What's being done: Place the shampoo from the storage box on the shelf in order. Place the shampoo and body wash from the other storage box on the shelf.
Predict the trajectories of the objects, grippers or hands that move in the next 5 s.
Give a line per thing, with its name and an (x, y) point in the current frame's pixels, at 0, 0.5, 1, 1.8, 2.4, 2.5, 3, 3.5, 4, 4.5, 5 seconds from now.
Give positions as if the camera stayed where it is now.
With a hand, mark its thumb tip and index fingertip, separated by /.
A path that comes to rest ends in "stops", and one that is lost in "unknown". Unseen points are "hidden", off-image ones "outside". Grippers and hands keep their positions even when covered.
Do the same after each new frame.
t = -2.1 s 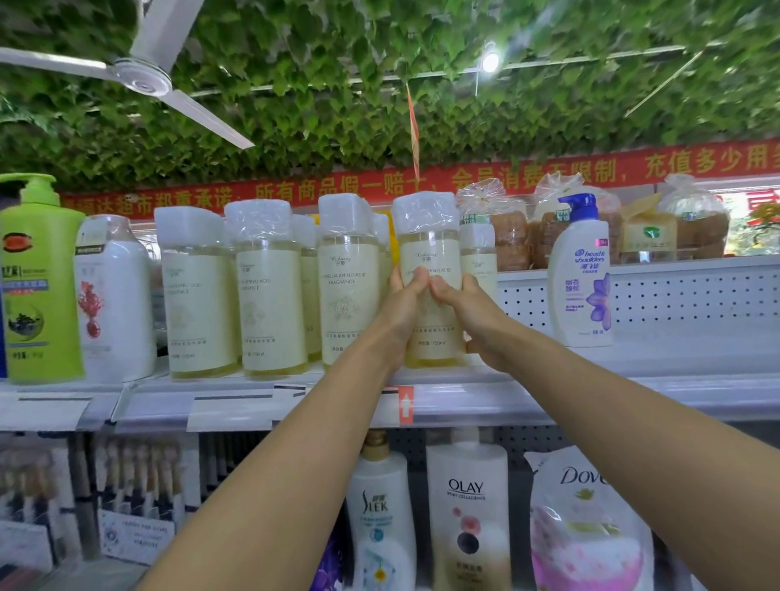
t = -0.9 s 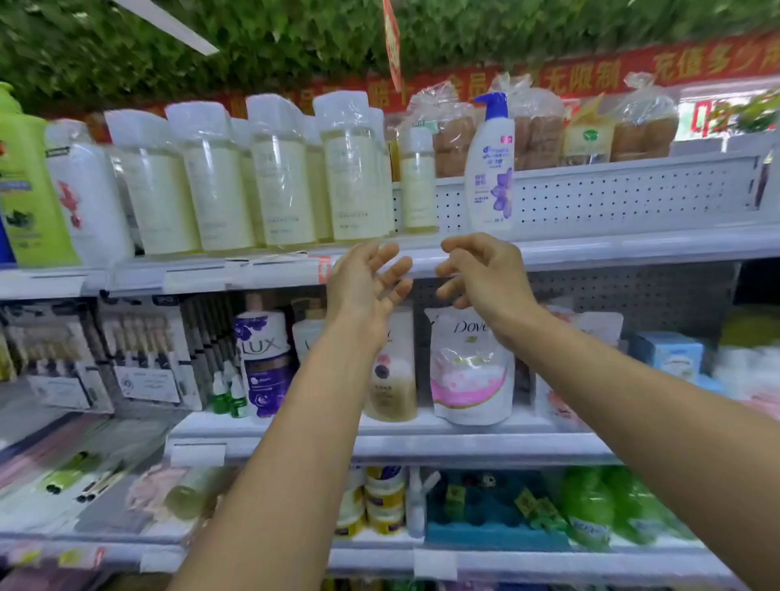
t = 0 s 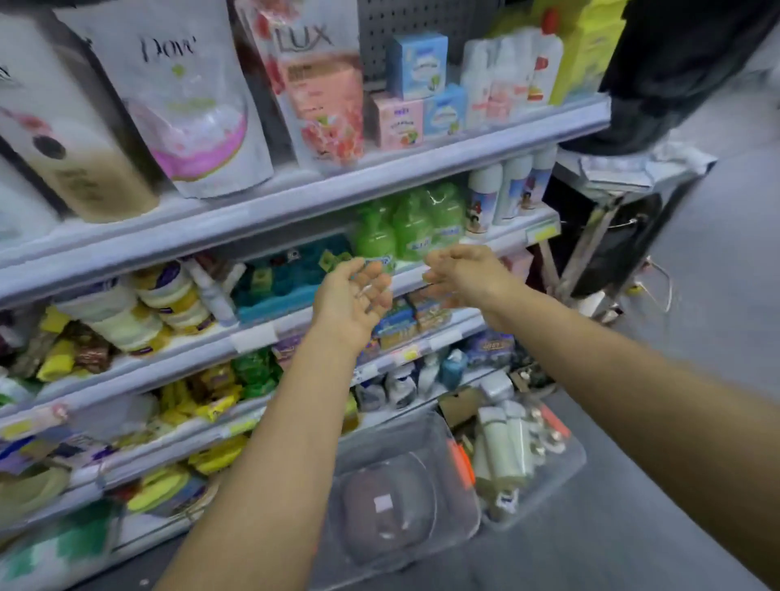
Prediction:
pale yellow shampoo bottle with white cap: (500, 448) (500, 448) (500, 448) (500, 441) (501, 421) (502, 414) (458, 379) (365, 383) (232, 372) (18, 356) outside
left hand: (363, 267)/(373, 263) (491, 340)/(502, 340) (503, 417)/(507, 415) (491, 433)/(483, 448) (494, 408)/(504, 422) (492, 401)/(503, 412) (438, 373)/(467, 379) (345, 360)/(376, 366) (215, 349)/(280, 354) outside/(119, 307) outside
right hand: (430, 259)/(426, 263) (524, 336)/(518, 337) (537, 415)/(532, 416) (516, 440)/(507, 444) (518, 410)/(512, 410) (510, 405)/(507, 409) (461, 387)/(457, 387) (379, 396)/(375, 405) (241, 408)/(274, 374) (10, 386)/(70, 335) outside

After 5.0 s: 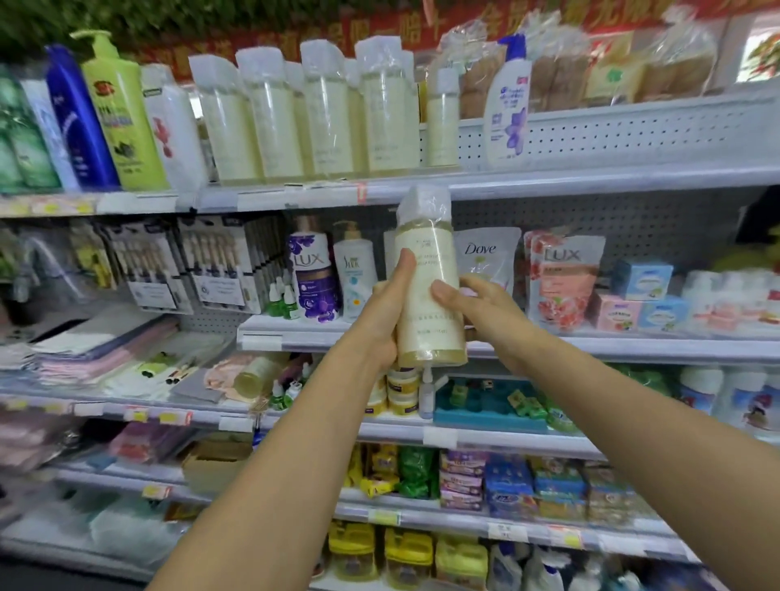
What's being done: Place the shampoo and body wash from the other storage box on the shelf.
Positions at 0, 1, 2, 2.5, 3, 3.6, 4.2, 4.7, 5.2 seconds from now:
pale yellow shampoo bottle with white cap: (428, 278) (480, 125) (449, 101) (449, 104) (445, 110) (444, 110) (438, 110) (438, 110) hidden
left hand: (418, 255)/(435, 280) (478, 129)/(470, 141) (446, 117)/(447, 119) (452, 132)/(446, 130) (448, 147)/(446, 144) (449, 138)/(447, 130) (447, 180)/(447, 173) (509, 285)/(515, 283) (648, 383)/(653, 383)
right hand: (433, 284)/(435, 280) (483, 136)/(483, 138) (448, 121)/(457, 107) (452, 141)/(456, 124) (445, 143)/(454, 136) (457, 140)/(462, 136) (483, 184)/(471, 179) (566, 292)/(555, 288) (706, 395)/(693, 390)

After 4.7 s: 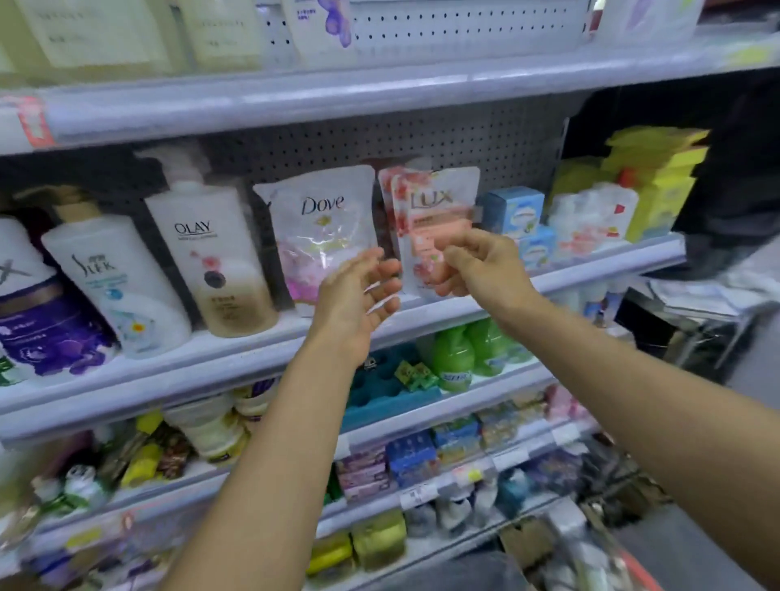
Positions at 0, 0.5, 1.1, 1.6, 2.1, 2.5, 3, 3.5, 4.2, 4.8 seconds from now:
pale yellow shampoo bottle with white cap: hidden outside outside outside outside outside (619, 560) (636, 476) (632, 429) (414, 378)
left hand: (377, 257)/(384, 252) (545, 338)/(548, 336) (600, 496)/(605, 494) outside outside outside (608, 560)/(604, 559) (621, 465)/(624, 482) (604, 416)/(644, 424) (361, 359)/(433, 367)
right hand: (451, 253)/(437, 249) (597, 336)/(583, 333) (648, 495)/(639, 486) outside outside outside (618, 589)/(626, 573) (650, 518)/(656, 483) (689, 431)/(660, 406) (471, 384)/(456, 347)

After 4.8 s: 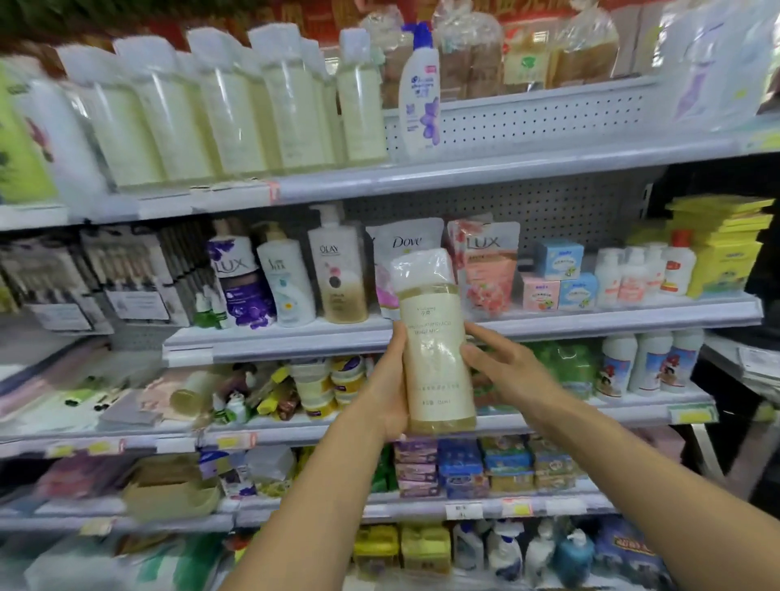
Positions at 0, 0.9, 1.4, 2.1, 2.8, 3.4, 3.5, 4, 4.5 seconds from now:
pale yellow shampoo bottle with white cap: (434, 342) (347, 216) (361, 143) (361, 72) (359, 98) (358, 101) stops
left hand: (402, 321)/(450, 342) (335, 226)/(346, 236) (356, 147)/(356, 162) (367, 120)/(361, 92) (364, 130)/(356, 107) (372, 148)/(356, 112) (371, 150)/(355, 113) (371, 150)/(359, 123) (367, 146)/(352, 123)
right hand: (461, 344)/(455, 322) (339, 236)/(358, 199) (356, 162)/(370, 128) (359, 98)/(374, 61) (355, 114)/(372, 91) (355, 125)/(367, 99) (357, 126)/(366, 101) stops

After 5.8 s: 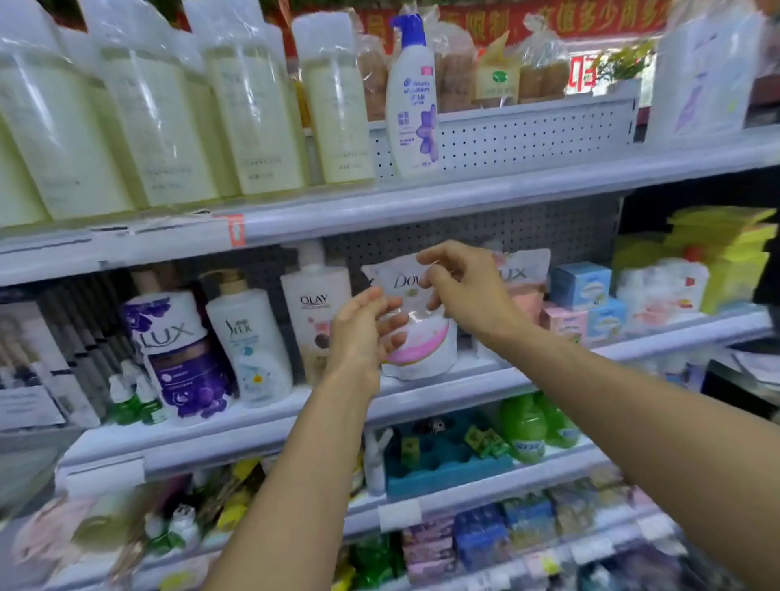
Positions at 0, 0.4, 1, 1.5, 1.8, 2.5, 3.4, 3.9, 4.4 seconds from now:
pale yellow shampoo bottle with white cap: hidden hidden outside outside outside outside outside outside (765, 520)
left hand: (384, 301)/(383, 292) (468, 373)/(469, 368) (675, 487)/(678, 482) outside outside outside outside (695, 561)/(736, 587) (734, 508)/(754, 546)
right hand: (440, 271)/(420, 264) (531, 357)/(512, 353) (711, 482)/(697, 482) outside outside outside outside (773, 571)/(747, 589) (761, 489)/(730, 509)

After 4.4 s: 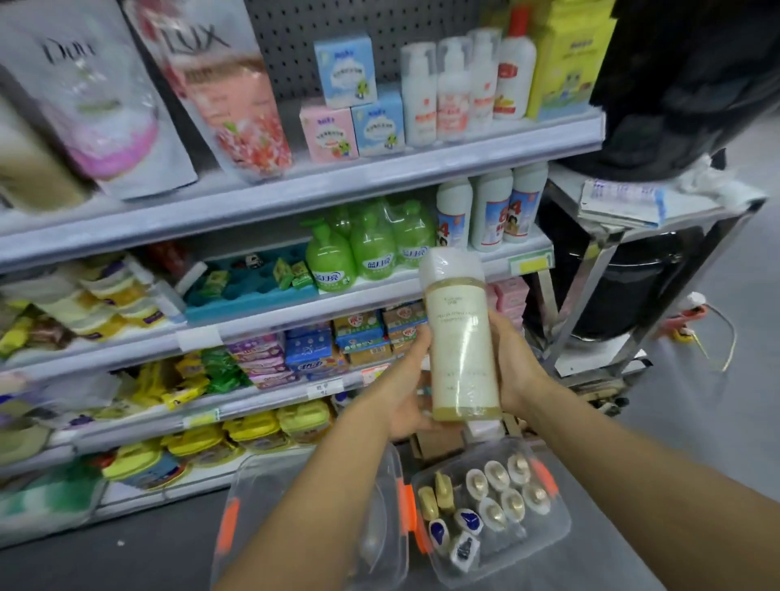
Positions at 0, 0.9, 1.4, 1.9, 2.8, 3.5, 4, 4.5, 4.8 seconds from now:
pale yellow shampoo bottle with white cap: (459, 334) (269, 199) outside outside outside outside outside outside outside
left hand: (428, 324)/(452, 356) (221, 177)/(288, 218) outside/(57, 153) outside outside outside outside outside outside
right hand: (478, 308)/(447, 326) (293, 177)/(282, 198) outside/(59, 125) outside outside outside outside outside outside

